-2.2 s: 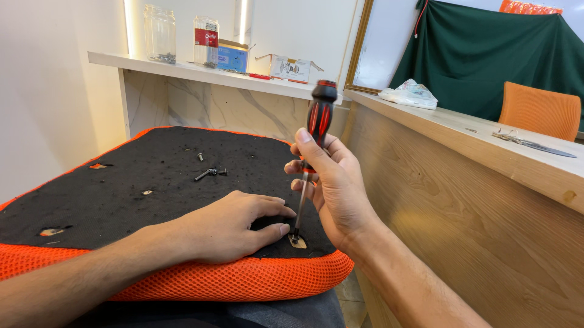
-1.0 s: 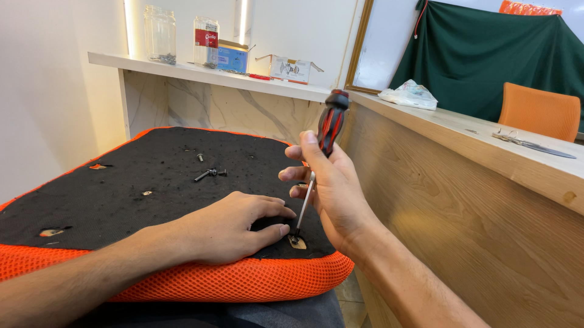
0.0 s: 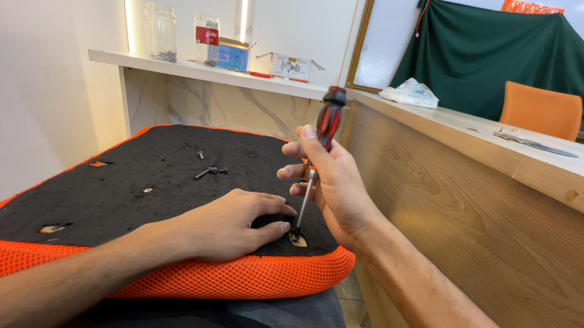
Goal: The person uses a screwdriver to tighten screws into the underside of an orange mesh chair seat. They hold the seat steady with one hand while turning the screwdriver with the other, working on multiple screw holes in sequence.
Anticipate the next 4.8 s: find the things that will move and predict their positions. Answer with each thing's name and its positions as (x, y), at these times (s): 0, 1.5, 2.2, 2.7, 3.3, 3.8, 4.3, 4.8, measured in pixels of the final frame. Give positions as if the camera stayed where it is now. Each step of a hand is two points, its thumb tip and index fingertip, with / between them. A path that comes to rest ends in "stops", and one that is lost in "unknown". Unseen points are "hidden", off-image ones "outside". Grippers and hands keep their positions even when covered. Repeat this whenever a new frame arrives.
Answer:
red and black screwdriver: (321, 148) (328, 151) (311, 152) (308, 149) (313, 147) stops
left hand: (285, 229)/(295, 218) (285, 229)/(293, 218) (285, 231)/(296, 219) (285, 229)/(296, 218) (286, 228)/(294, 218) (288, 228)/(296, 217) (286, 229)/(293, 218) (295, 245)/(293, 217)
right hand: (311, 130)/(298, 142) (314, 134)/(306, 140) (322, 134)/(298, 138) (321, 133)/(295, 136) (307, 137)/(303, 140) (310, 137)/(304, 141) stops

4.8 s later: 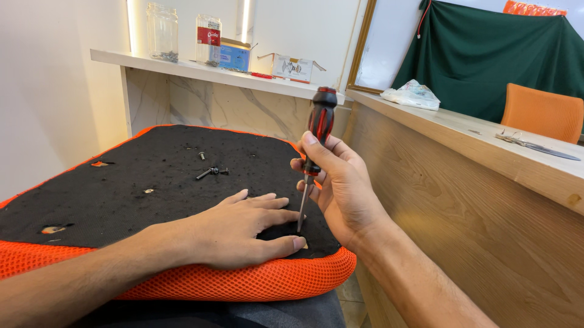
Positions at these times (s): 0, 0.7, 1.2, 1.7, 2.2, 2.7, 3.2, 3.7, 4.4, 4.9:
red and black screwdriver: (316, 148) (316, 154) (315, 156) (312, 152) (312, 154) (332, 155) (326, 168) (338, 147) (317, 162) (318, 156)
short dark screw: (298, 234) (297, 234) (294, 241) (299, 240) (301, 241) (300, 243) hidden hidden (296, 246) (296, 244)
left hand: (295, 246)/(293, 218) (295, 246)/(297, 222) (285, 244)/(287, 236) (295, 242)/(292, 234) (300, 240)/(293, 233) (299, 240)/(292, 236) (294, 245)/(293, 240) (287, 262)/(302, 253) (264, 237)/(294, 232) (265, 238)/(294, 233)
right hand: (312, 134)/(306, 139) (326, 133)/(301, 139) (332, 132)/(298, 133) (323, 131)/(295, 132) (324, 137)/(296, 137) (309, 161)/(311, 159) (346, 154)/(311, 160) (333, 138)/(320, 132) (339, 139)/(303, 156) (329, 138)/(302, 149)

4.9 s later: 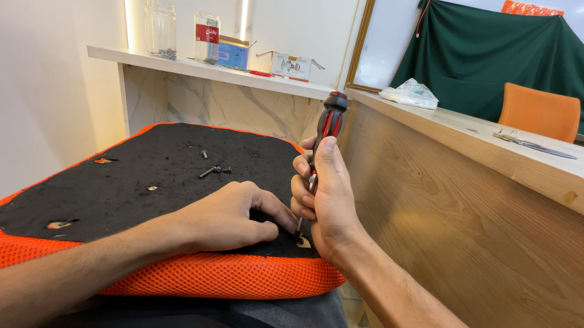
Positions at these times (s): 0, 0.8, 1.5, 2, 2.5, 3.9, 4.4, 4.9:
red and black screwdriver: (320, 153) (324, 149) (316, 152) (326, 154) (324, 155) (330, 157) (347, 157) (324, 154)
short dark screw: (298, 240) (300, 241) (301, 240) (303, 239) (304, 239) (305, 238) (307, 239) (311, 245)
left hand: (268, 234)/(296, 229) (267, 235)/(298, 233) (297, 240)/(296, 232) (301, 236)/(299, 230) (300, 237)/(297, 231) (298, 237)/(297, 231) (299, 236)/(301, 231) (301, 242)/(301, 232)
right hand: (332, 136)/(305, 147) (333, 140)/(309, 149) (334, 134)/(303, 134) (351, 124)/(304, 132) (344, 132)/(307, 141) (343, 133)/(310, 139) (344, 132)/(323, 142) (316, 151)/(305, 148)

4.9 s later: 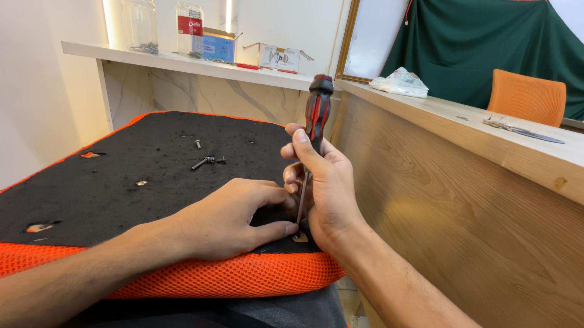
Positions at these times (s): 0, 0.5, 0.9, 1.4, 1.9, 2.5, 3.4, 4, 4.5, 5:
red and black screwdriver: (312, 141) (305, 154) (320, 149) (309, 163) (319, 171) (311, 131) (291, 141) stops
orange mesh chair seat with black underside: (175, 192) (161, 184) (176, 186) (179, 191) (178, 195) (178, 203) stops
short dark screw: (297, 234) (283, 235) stops
left hand: (291, 232)/(291, 222) (270, 185)/(271, 154) (161, 145)/(145, 120) (138, 155)/(110, 145) (129, 162)/(102, 153) (179, 172)/(173, 149) (220, 169)/(213, 164) (217, 139)/(211, 128) (221, 169)/(221, 165) (219, 173)/(212, 166)
right hand: (304, 138)/(293, 136) (300, 146)/(294, 161) (307, 144)/(302, 161) (295, 165)/(300, 179) (307, 173)/(310, 186) (307, 131)/(297, 141) (295, 129)/(283, 143) stops

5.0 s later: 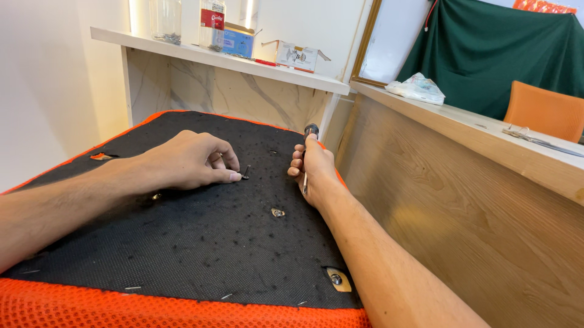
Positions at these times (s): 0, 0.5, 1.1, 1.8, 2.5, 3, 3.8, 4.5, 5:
red and black screwdriver: (309, 146) (318, 139) outside (292, 127) (315, 133) (299, 129) (304, 130) (245, 84) (236, 70)
orange mesh chair seat with black underside: (203, 211) (203, 211) (203, 211) (212, 202) (217, 176) (218, 162) (225, 162) (225, 157) (225, 157)
long black screw: hidden hidden (219, 152) (218, 101) (259, 120) (270, 125) (223, 113) (221, 111) (222, 104)
left hand: (238, 180)/(230, 172) (236, 176)/(244, 165) (228, 155)/(233, 126) (216, 93)/(212, 92) (260, 125)/(258, 121) (270, 134)/(269, 131) (218, 120)/(218, 115) (221, 123)/(222, 120) (222, 125)/(222, 122)
right hand: (314, 132)/(300, 149) (321, 130)/(313, 137) outside/(317, 28) (296, 129)/(290, 149) (314, 136)/(304, 146) (300, 135)/(290, 144) (305, 134)/(295, 143) (240, 74)/(242, 74) (229, 63)/(245, 49)

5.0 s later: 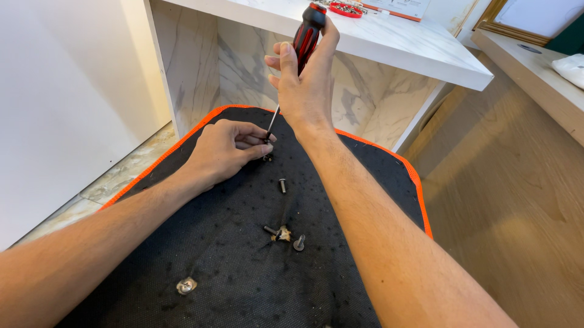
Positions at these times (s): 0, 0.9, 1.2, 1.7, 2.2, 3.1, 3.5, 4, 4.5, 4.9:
red and black screwdriver: (297, 59) (272, 55) (272, 58) (277, 62) (273, 65) (293, 72) (275, 64) (269, 70) (269, 62) (285, 68)
left hand: (268, 150)/(268, 139) (268, 150)/(265, 141) (269, 151)/(266, 143) (269, 144)/(264, 141) (269, 149)/(264, 146) (268, 153)/(268, 147) (269, 155)/(270, 150) (269, 157)/(268, 152) (268, 152)/(267, 147) (266, 154)/(264, 147)
right hand: (285, 48)/(317, 17) (257, 50)/outside (257, 57)/outside (260, 64)/outside (257, 67)/outside (282, 74)/(312, 7) (255, 67)/outside (250, 76)/(269, 4) (246, 58)/outside (280, 46)/(266, 64)

